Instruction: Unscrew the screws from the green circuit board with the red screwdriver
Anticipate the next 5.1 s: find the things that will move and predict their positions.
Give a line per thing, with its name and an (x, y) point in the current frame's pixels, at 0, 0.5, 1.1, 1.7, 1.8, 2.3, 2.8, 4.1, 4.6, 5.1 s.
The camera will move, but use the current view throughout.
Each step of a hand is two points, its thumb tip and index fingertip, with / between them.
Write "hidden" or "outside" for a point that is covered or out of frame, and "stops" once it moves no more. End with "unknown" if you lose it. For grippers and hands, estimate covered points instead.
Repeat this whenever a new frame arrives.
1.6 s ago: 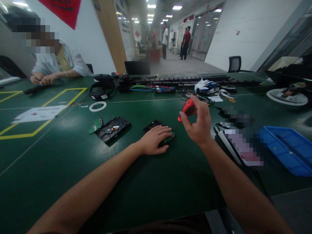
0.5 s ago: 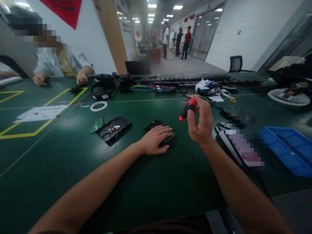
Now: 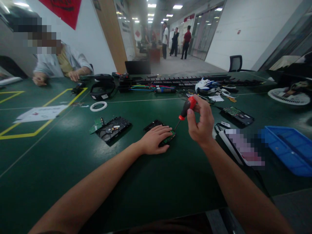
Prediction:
right hand: (189, 111)/(194, 96) (190, 112)/(195, 96) (186, 112)/(193, 95) (187, 112)/(194, 95) (188, 112)/(194, 95) (188, 111)/(195, 95) (185, 112)/(196, 95) (182, 114)/(193, 97) stops

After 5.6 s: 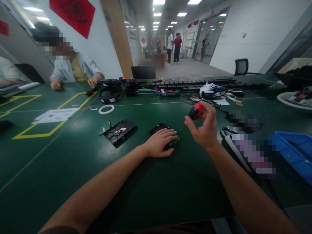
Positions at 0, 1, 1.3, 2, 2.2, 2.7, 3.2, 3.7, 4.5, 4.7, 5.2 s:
right hand: (187, 119)/(200, 101) (188, 117)/(199, 100) (190, 117)/(198, 100) (186, 118)/(199, 100) (189, 118)/(199, 99) (190, 118)/(201, 99) (189, 117)/(199, 99) (184, 119)/(191, 99) (185, 119)/(193, 100) (186, 118)/(193, 99) (189, 119)/(199, 100)

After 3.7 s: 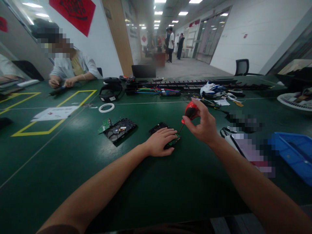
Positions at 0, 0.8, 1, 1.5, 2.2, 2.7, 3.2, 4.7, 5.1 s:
red and black screwdriver: (188, 115) (189, 115) (189, 115) (193, 115) (195, 117) (194, 115) (192, 116) (207, 116) (201, 120)
hard drive with green circuit board: (165, 135) (165, 135) (165, 135) (165, 135) (165, 135) (165, 135) (165, 133) (172, 110) (171, 110)
left hand: (173, 150)/(179, 137) (173, 150)/(179, 138) (173, 150)/(179, 137) (173, 150)/(179, 137) (173, 150)/(179, 138) (174, 151)/(178, 137) (172, 154)/(173, 140) (182, 116)/(180, 107) (156, 121)/(154, 121)
right hand: (185, 119)/(193, 99) (186, 119)/(195, 99) (188, 118)/(195, 99) (191, 119)/(201, 99) (189, 120)/(206, 101) (191, 119)/(203, 100) (187, 120)/(202, 101) (199, 118)/(222, 101) (196, 120)/(210, 103)

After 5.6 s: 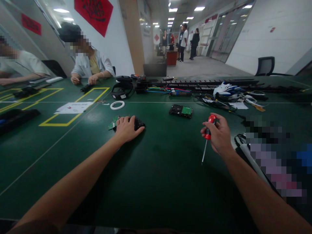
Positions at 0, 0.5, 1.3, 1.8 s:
red and black screwdriver: (209, 132) (197, 141) stops
black hard drive without board: (131, 126) (151, 134) (169, 143) (169, 143)
left hand: (143, 126)/(136, 117) (164, 138)/(159, 124) (126, 117)/(119, 112) (122, 122)/(119, 119)
right hand: (205, 121)/(213, 112) (190, 128)/(191, 124) stops

